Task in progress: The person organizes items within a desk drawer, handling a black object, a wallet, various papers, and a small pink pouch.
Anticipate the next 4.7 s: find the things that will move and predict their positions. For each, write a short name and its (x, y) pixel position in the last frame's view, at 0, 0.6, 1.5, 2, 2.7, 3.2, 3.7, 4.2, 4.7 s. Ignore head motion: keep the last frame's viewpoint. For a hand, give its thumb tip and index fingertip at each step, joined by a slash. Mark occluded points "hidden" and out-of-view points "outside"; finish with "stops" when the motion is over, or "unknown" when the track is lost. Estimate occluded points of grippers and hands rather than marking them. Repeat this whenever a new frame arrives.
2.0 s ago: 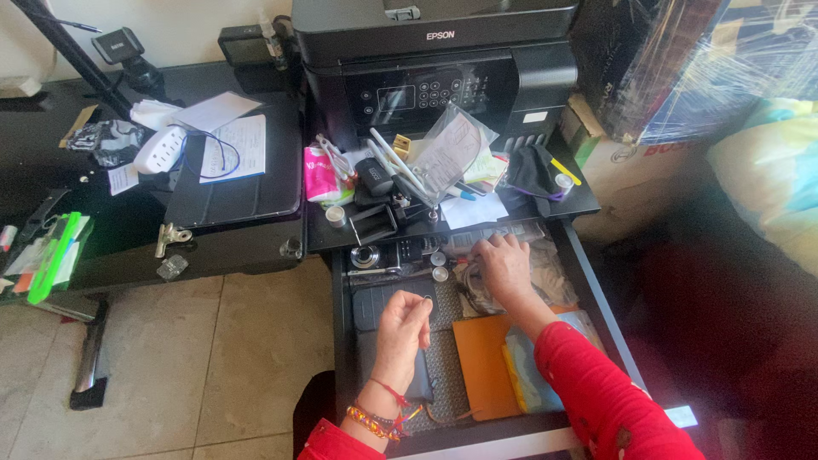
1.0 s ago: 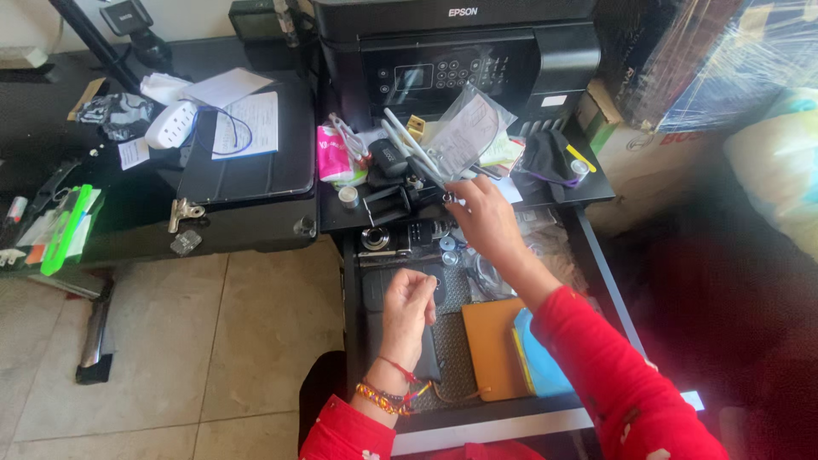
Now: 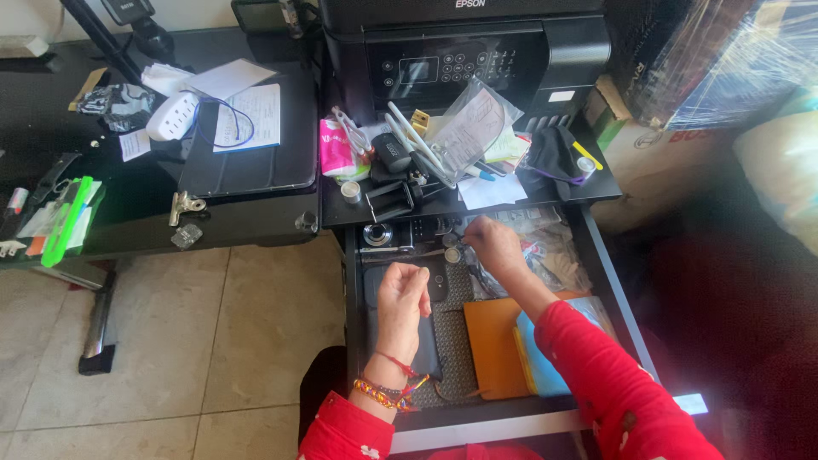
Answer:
black mini tripod with phone clamp: (417, 193) (417, 193) (417, 193) (417, 193) (418, 200) (419, 206) (425, 225) (425, 224) (410, 259)
left hand: (425, 271)/(422, 278) (426, 272)/(424, 278) (427, 272)/(425, 279) (431, 273)/(428, 278) (424, 270)/(422, 276) (414, 267)/(409, 267) (405, 263)/(390, 240) (386, 259)/(393, 251) (349, 291)/(362, 282)
right hand: (468, 239)/(472, 234) (450, 239)/(457, 226) (462, 251)/(465, 246) (449, 249)/(450, 238) (424, 226)/(417, 186) (432, 223)/(415, 199) (434, 250)/(418, 222) (480, 226)/(475, 202) (463, 224)/(468, 181)

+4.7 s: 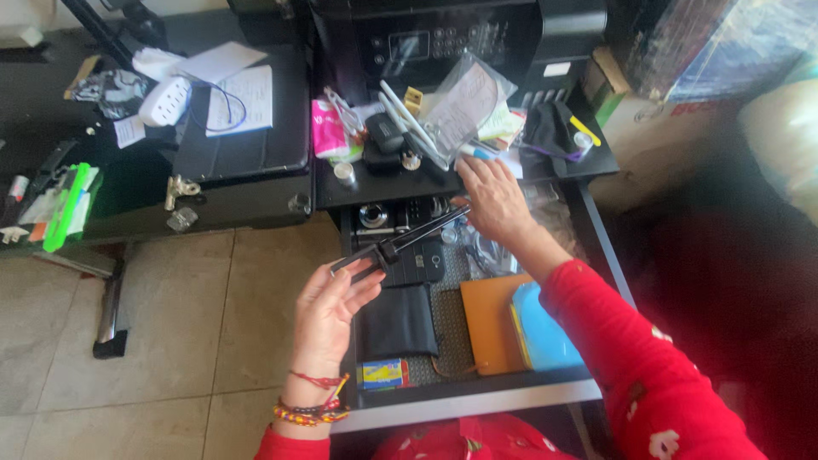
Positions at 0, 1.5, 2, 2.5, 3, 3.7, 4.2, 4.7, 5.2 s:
black mini tripod with phone clamp: (403, 240) (486, 272) (511, 266) (510, 263) (505, 262) (506, 264) (488, 271) (508, 259) (503, 225)
left hand: (342, 273)/(355, 264) (435, 266)/(446, 260) (467, 257)/(478, 262) (462, 258)/(467, 251) (462, 259)/(468, 255) (466, 272)/(466, 253) (438, 279)/(437, 260) (462, 267)/(463, 248) (466, 236)/(461, 211)
right hand: (456, 204)/(460, 161) (584, 246)/(574, 242) (571, 258)/(564, 246) (555, 274)/(547, 257) (552, 274)/(546, 260) (553, 277)/(545, 264) (535, 277)/(521, 264) (556, 262)/(545, 253) (545, 225)/(538, 217)

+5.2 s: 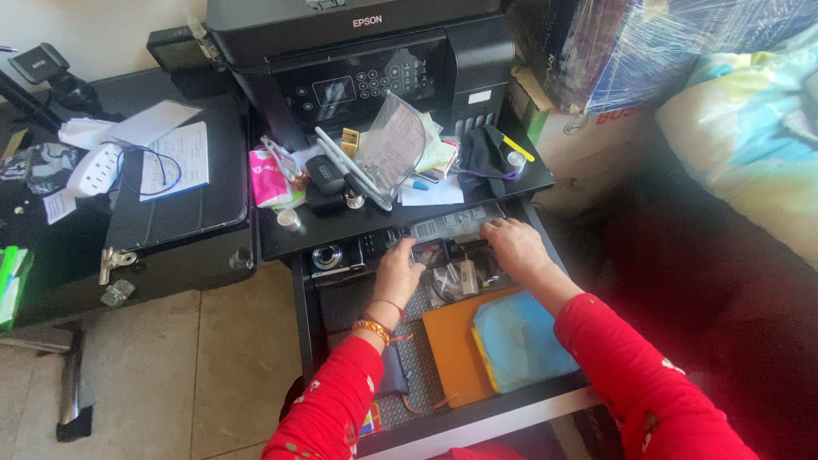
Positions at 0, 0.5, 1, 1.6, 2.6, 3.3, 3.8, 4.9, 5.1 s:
grey marker with black cap: (345, 169) (345, 169) (345, 169) (345, 169) (345, 169) (356, 181) (396, 335) (426, 341) (420, 335)
left hand: (422, 263)/(414, 239) (420, 272)/(413, 244) (419, 272)/(412, 247) (343, 295)/(324, 300) (343, 202)/(348, 194) (345, 169)/(348, 161) (388, 309)/(386, 284) (424, 326)/(419, 309) (422, 318)/(425, 309)
right hand: (495, 244)/(487, 236) (490, 244)/(481, 237) (491, 245)/(479, 237) (452, 289)/(455, 286) (446, 303)/(448, 298) (441, 300)/(445, 295) (427, 314)/(421, 298) (434, 333)/(432, 326) (432, 374)/(429, 364)

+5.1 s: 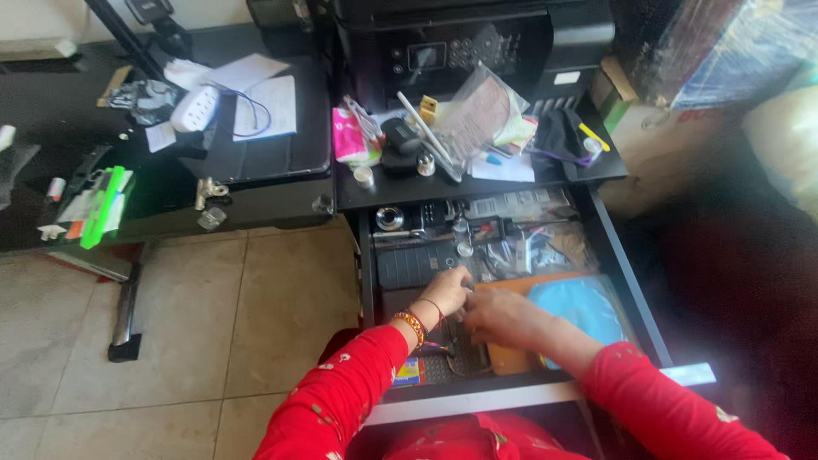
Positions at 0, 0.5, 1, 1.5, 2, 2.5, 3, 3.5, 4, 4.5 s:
grey marker with black cap: (467, 304) (469, 324) stops
black oval case with logo: (400, 135) (396, 135) (392, 135) (414, 169) (383, 268) hidden hidden hidden hidden hidden
left hand: (467, 290)/(470, 282) (407, 139)/(414, 133) (406, 158)/(389, 117) (421, 197)/(413, 145) (407, 290)/(421, 258) (399, 279)/(408, 263) (400, 281)/(408, 267) (397, 280)/(402, 269) (397, 277)/(402, 268) (398, 272)/(402, 269)
right hand: (476, 341)/(473, 332) (483, 323)/(476, 310) (488, 312)/(484, 303) (486, 311)/(481, 302) (471, 339)/(473, 269) (475, 313)/(483, 253) (477, 310)/(473, 257) (479, 305)/(473, 262) stops

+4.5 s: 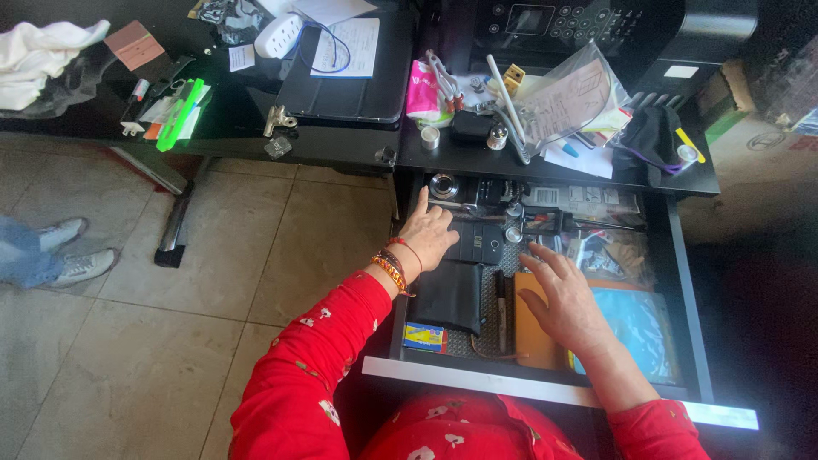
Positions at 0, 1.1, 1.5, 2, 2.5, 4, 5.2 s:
left hand: (439, 244)/(444, 241) (440, 247)/(448, 241) (439, 247)/(447, 242) (440, 247)/(447, 243) (436, 247)/(448, 241) (440, 239)/(458, 224) (466, 130)/(480, 119)
right hand: (523, 295)/(523, 256) (527, 296)/(526, 260) (528, 296)/(528, 260) (529, 296)/(528, 262) (529, 297)/(529, 263) (534, 291)/(536, 258) (544, 290)/(552, 253)

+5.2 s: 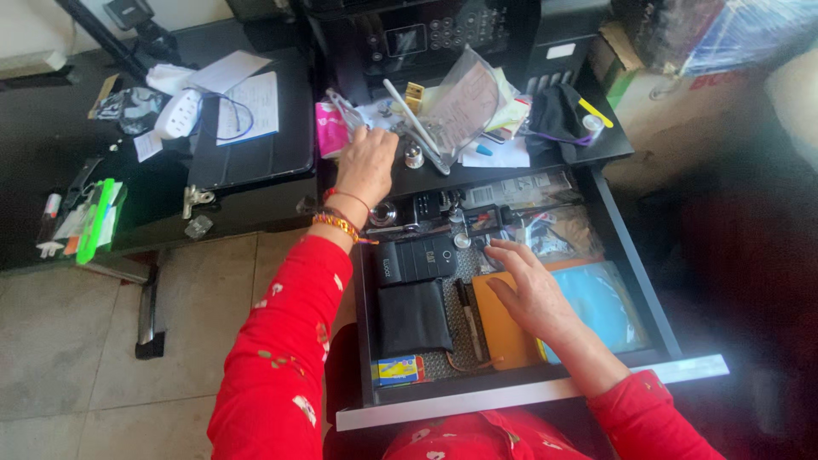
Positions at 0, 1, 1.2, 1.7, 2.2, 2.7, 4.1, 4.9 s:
black boxy charger: (385, 151) (403, 210) (417, 228) (419, 258) (396, 267) hidden hidden hidden
small shiny silver knob: (414, 156) (414, 156) (414, 156) (414, 156) (414, 156) (414, 156) (410, 156) (454, 211)
left hand: (383, 154)/(392, 141) (389, 221)/(401, 189) (405, 237)/(418, 210) (423, 260)/(434, 257) (406, 256)/(425, 250) (421, 263)/(418, 242) (418, 163)/(409, 144) (458, 242)/(458, 225)

